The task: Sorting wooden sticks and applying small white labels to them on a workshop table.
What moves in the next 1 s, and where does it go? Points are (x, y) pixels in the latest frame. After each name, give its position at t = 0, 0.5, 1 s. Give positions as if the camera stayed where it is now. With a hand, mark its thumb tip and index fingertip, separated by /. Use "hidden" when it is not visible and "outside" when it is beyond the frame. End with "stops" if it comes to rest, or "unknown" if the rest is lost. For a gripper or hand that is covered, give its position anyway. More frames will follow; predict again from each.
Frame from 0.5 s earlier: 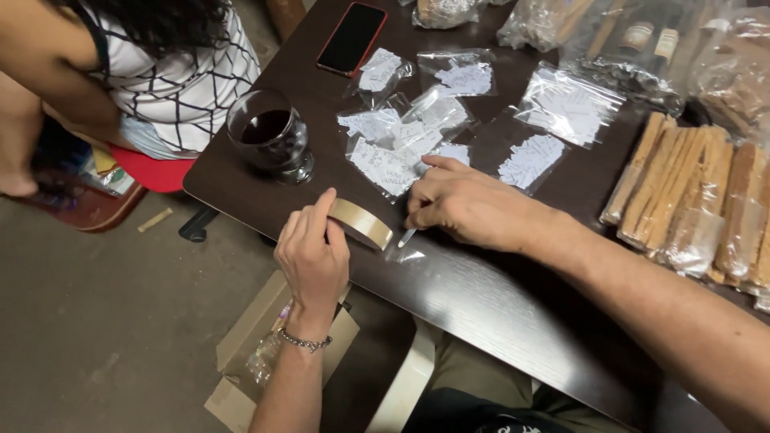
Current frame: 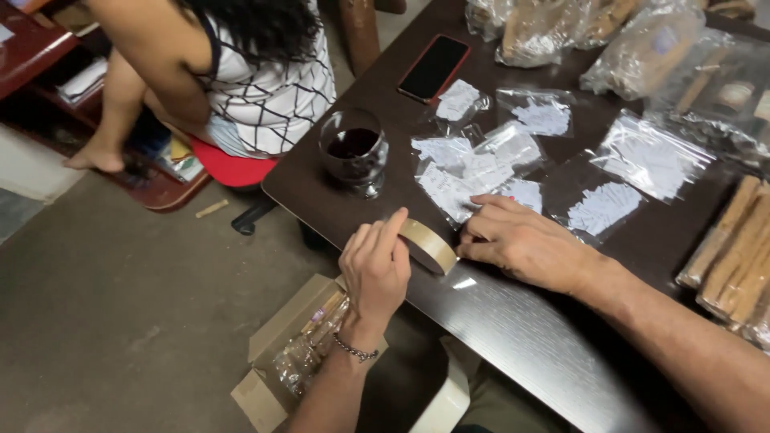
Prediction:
red-handled scissors: (483, 251) (485, 243) (488, 235)
right hand: (466, 253)/(469, 255) (468, 257)/(460, 254) (573, 339)/(549, 338)

